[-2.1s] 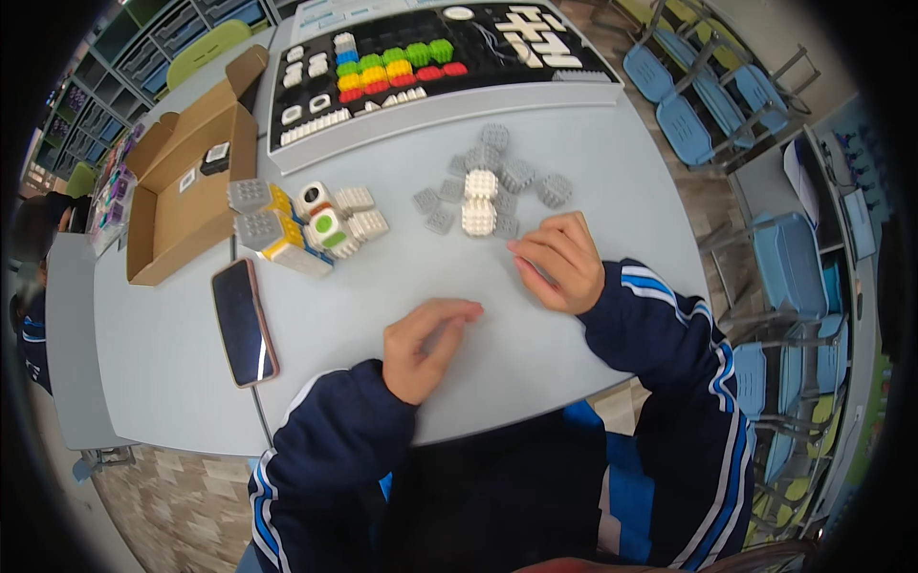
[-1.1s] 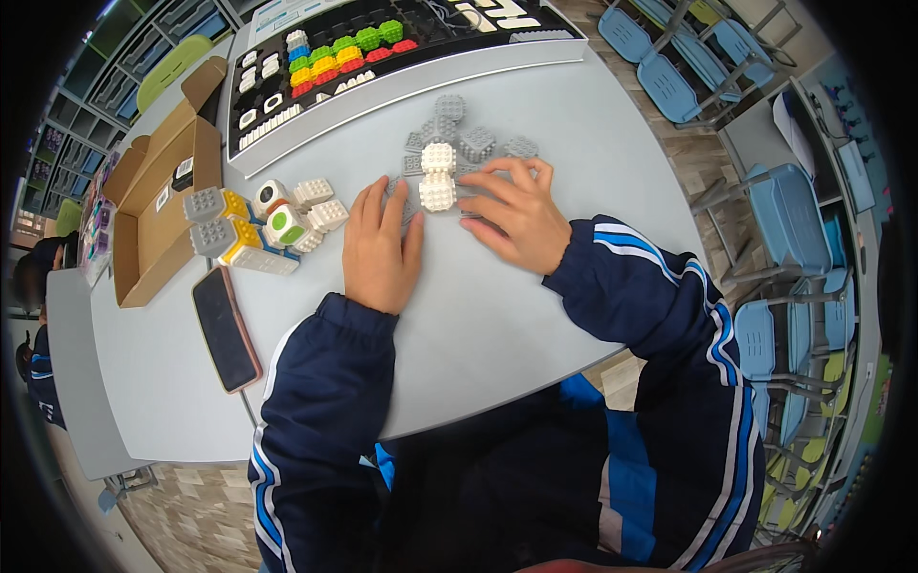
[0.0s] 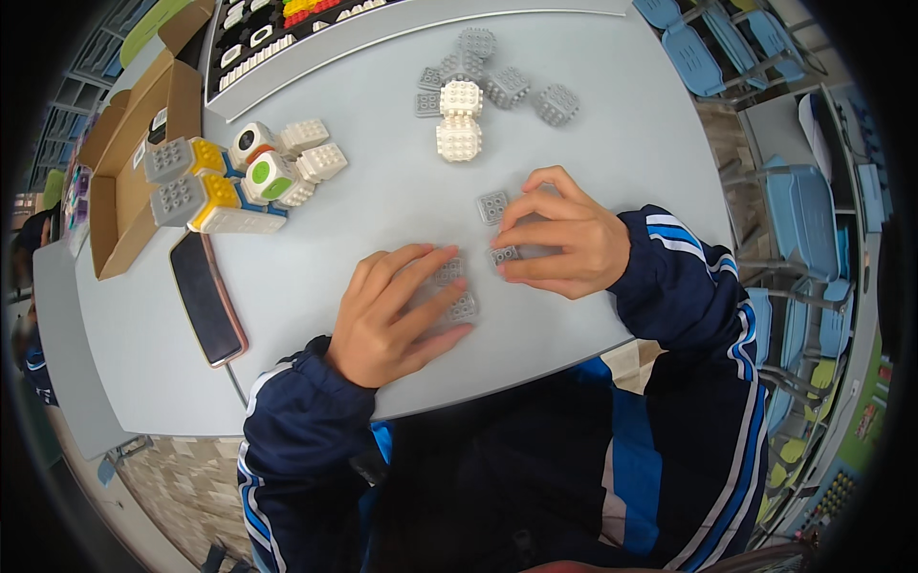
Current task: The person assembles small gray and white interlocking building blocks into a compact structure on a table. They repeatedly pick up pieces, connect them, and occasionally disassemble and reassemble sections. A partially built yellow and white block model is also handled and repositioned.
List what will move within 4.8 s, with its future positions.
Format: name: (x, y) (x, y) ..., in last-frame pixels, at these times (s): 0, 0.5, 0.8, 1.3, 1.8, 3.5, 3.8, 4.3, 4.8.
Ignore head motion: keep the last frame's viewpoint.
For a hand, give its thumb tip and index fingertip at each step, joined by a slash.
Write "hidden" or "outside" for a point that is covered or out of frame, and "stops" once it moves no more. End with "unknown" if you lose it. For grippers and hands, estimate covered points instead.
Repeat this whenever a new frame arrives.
flat gray square plate: (460, 305) (460, 303) (464, 309) (448, 270) stops
flat gray square plate: (503, 255) (497, 213) (497, 212) (499, 209) (464, 251) hidden hidden hidden hidden
flat gray square plate: (430, 79) (430, 79) (430, 79) (430, 79) (430, 79) (430, 79) (435, 68) (429, 95) (434, 104)
left hand: (451, 329)/(462, 286) (445, 325)/(445, 299) (447, 330)/(451, 305) (433, 289)/(430, 258) (444, 299)/(439, 239) (440, 297)/(441, 227) stops
right hand: (522, 272)/(514, 265) (515, 227)/(501, 207) (514, 225)/(494, 199) (512, 224)/(489, 190) (479, 266)/(472, 225) (467, 90)/(436, 73) (457, 84)/(451, 65) (445, 114)/(435, 80) (448, 123)/(431, 105)

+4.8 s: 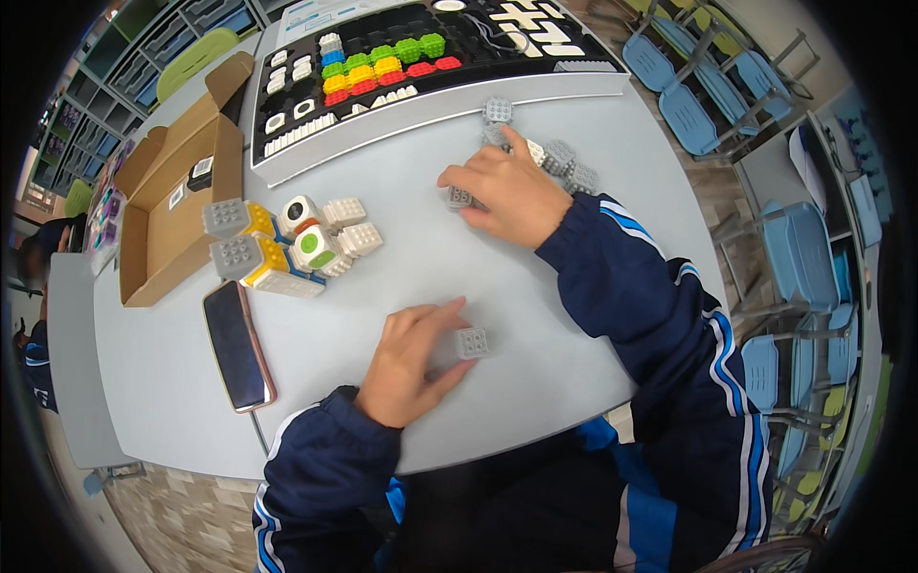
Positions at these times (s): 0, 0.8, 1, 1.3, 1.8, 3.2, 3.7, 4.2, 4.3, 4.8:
flat gray square plate: (472, 342) (472, 342) (472, 342) (472, 342) (472, 342) (467, 340) (474, 335) (567, 196) (583, 136) (543, 43)
flat gray square plate: (459, 196) (502, 348) (499, 352) (495, 347) (482, 340) hidden hidden hidden hidden hidden
left hand: (461, 362)/(463, 301) (462, 367)/(465, 303) (463, 368)/(467, 303) (463, 367)/(464, 300) (464, 367)/(462, 296) (457, 369)/(451, 289) (457, 368)/(449, 291) (458, 366)/(450, 288) (459, 365)/(451, 288) (461, 370)/(454, 296)
right hand: (468, 210)/(454, 193) (512, 370)/(512, 348) (508, 372)/(508, 351) (510, 365)/(503, 346) (495, 361)/(485, 338) (482, 359)/(471, 347) (486, 358)/(469, 338) (555, 236)/(584, 191) (572, 170)/(597, 121) (557, 60)/(527, 30)

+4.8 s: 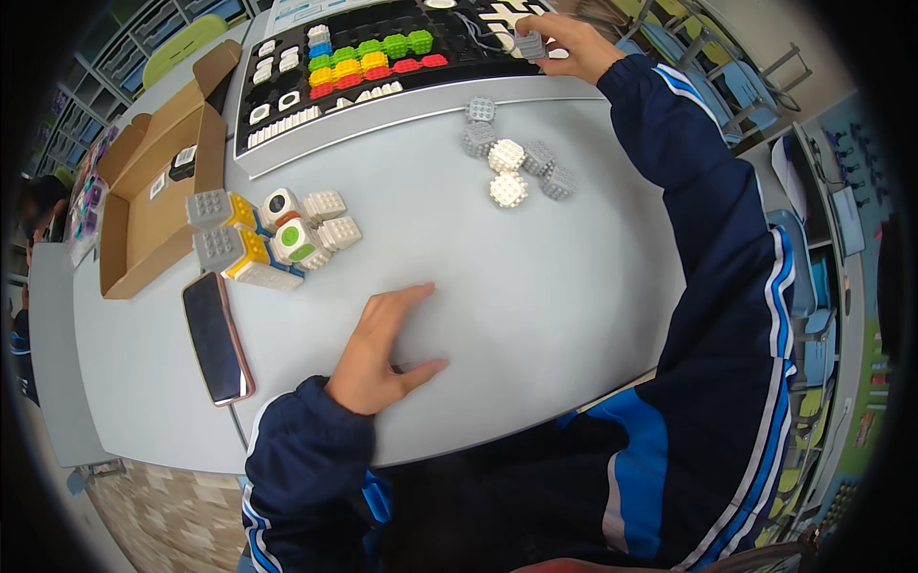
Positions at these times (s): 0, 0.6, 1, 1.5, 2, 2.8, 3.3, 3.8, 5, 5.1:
flat gray square plate: (531, 44) (518, 68) (520, 68) (520, 68) (527, 67) (521, 67) (521, 67) hidden hidden hidden
gray studded cube: (538, 159) (538, 159) (538, 159) (538, 159) (538, 159) (538, 159) (538, 159) (538, 176) (554, 194) (554, 194)
gray studded cube: (556, 182) (556, 182) (556, 182) (556, 182) (556, 182) (556, 182) (555, 182) (568, 189) (586, 211) (586, 211)
gray sloped block: (218, 248) (218, 248) (218, 248) (218, 248) (218, 248) (218, 248) (218, 248) (218, 248) (218, 231) (218, 228)
left hand: (437, 364)/(432, 291) (438, 366)/(432, 295) (436, 364)/(438, 301) (436, 365)/(438, 305) (436, 364)/(439, 308) (436, 366)/(435, 295) (425, 394)/(432, 398) (536, 519)/outside (320, 245)/(217, 231) (303, 242)/(227, 218)
right hand: (543, 61)/(516, 31) (536, 76)/(500, 75) (542, 76)/(497, 70) (541, 72)/(499, 71) (539, 69)/(503, 71) (527, 66)/(490, 62) (540, 161)/(531, 129) (539, 192)/(535, 164) (394, 269)/(381, 231) (388, 263)/(379, 221)

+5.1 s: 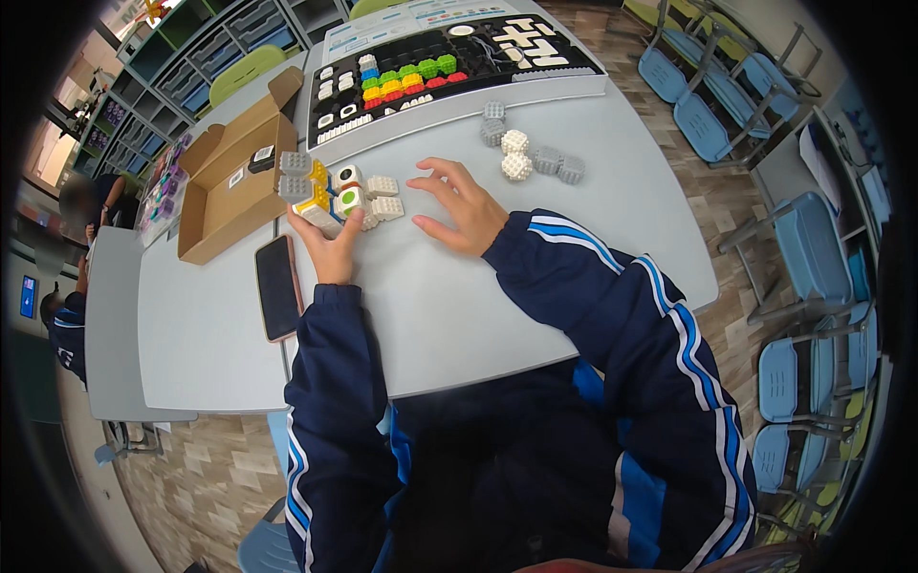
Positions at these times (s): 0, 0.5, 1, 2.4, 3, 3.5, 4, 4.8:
yellow and white block model: (333, 198) (441, 254) (485, 298) (504, 301) (384, 212) (349, 196) stops
gray sloped block: (296, 188) (402, 218) hidden hidden (514, 162) hidden hidden hidden
gray sloped block: (294, 165) (436, 195) hidden hidden (534, 192) hidden hidden hidden
small white wedge block: hidden hidden hidden hidden (506, 165) (478, 227) (462, 228) hidden
small white wedge block: hidden hidden hidden hidden (530, 202) (489, 250) (480, 260) (479, 253)
left hand: (359, 208)/(300, 193) (429, 251)/(434, 234) (483, 290)/(486, 253) (509, 305)/(515, 278) (378, 205)/(373, 199) (452, 258)/(407, 234) (472, 223)/(459, 242) (458, 218)/(447, 242)
right hand: (422, 221)/(414, 185) (437, 210)/(431, 163) (421, 227)/(462, 232) (441, 197)/(473, 215) (508, 129)/(498, 157) (487, 176)/(485, 208) (477, 179)/(477, 215) (457, 176)/(462, 214)

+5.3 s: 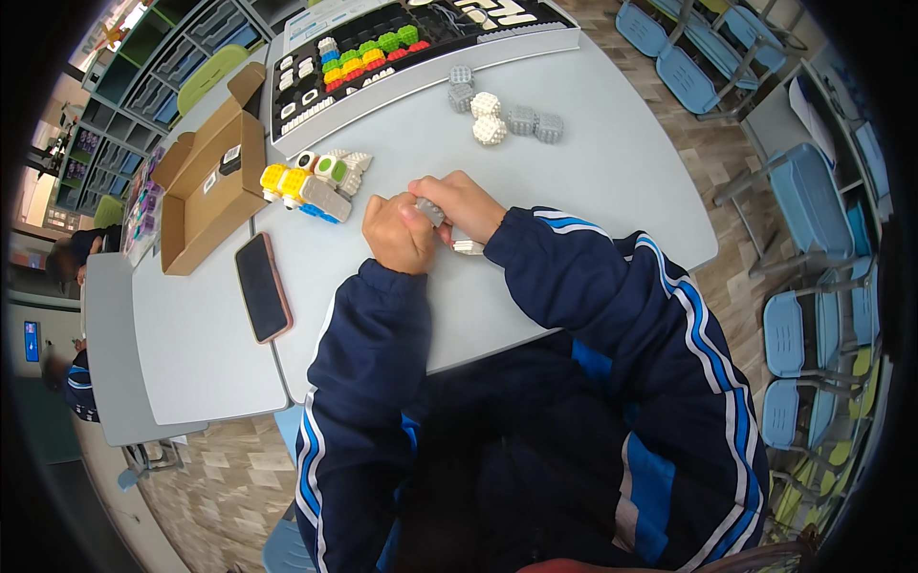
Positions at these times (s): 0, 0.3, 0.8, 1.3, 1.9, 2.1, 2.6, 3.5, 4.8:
gray sloped block: (427, 212) (429, 215) (438, 211) (469, 160) (475, 165) (468, 159) (436, 169) (438, 172) hidden
small white wedge block: (468, 246) (465, 248) (457, 238) (457, 205) (454, 211) (444, 207) (429, 205) (432, 213) (406, 187)
left hand: (413, 202)/(419, 215) (408, 209)/(424, 208) (377, 200)/(407, 219) (471, 205)/(447, 214) (472, 206)/(453, 206) (463, 199)/(448, 206) (447, 191)/(429, 205) (449, 199)/(440, 200) (396, 182)/(413, 199)
right hand: (413, 184)/(420, 221) (415, 186)/(420, 223) (431, 173)/(433, 212) (478, 129)/(464, 164) (484, 134)/(480, 176) (476, 129)/(476, 173) (440, 141)/(440, 179) (439, 145)/(435, 175) (412, 171)/(418, 195)

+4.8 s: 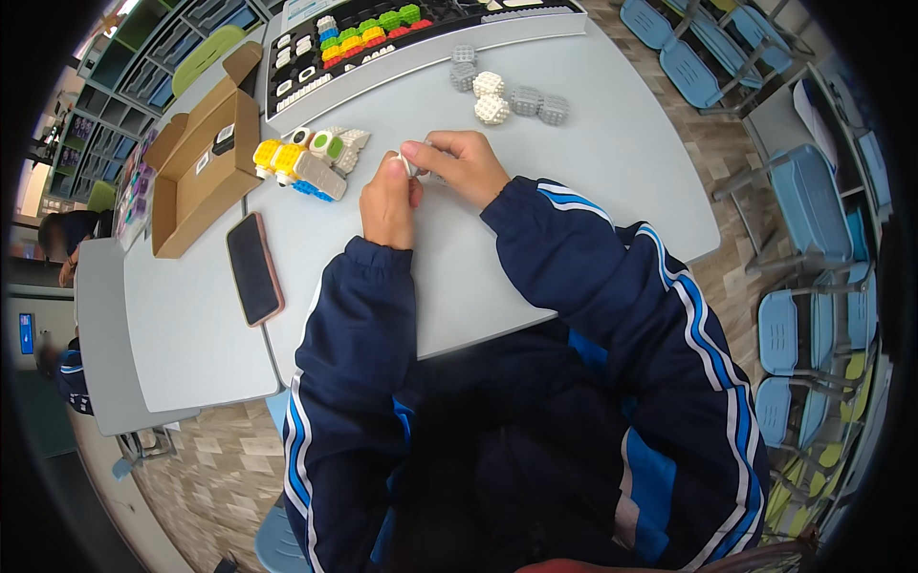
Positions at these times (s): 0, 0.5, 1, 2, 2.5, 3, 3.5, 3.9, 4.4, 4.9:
gray sloped block: hidden (433, 170) (433, 144) hidden hidden hidden (460, 150) stops
small white wedge block: (404, 163) (398, 171) (380, 159) (415, 157) (423, 169) (427, 171) (363, 51) (346, 61) (358, 64) (368, 60)
left hand: (394, 158)/(411, 177) (376, 156)/(408, 181) (357, 146)/(400, 165) (411, 144)/(440, 152) (435, 169)/(439, 155) (441, 169)/(441, 144) (425, 148)/(445, 138) (427, 145)/(458, 154) (423, 142)/(462, 163) (420, 143)/(460, 164)
right hand: (411, 147)/(416, 172) (427, 133)/(422, 166) (432, 160)/(430, 129) (433, 170)/(415, 143) (436, 185)/(421, 152) (445, 180)/(425, 154) (368, 57)/(359, 43) (351, 70)/(342, 55) (361, 68)/(357, 53) (376, 64)/(368, 52)

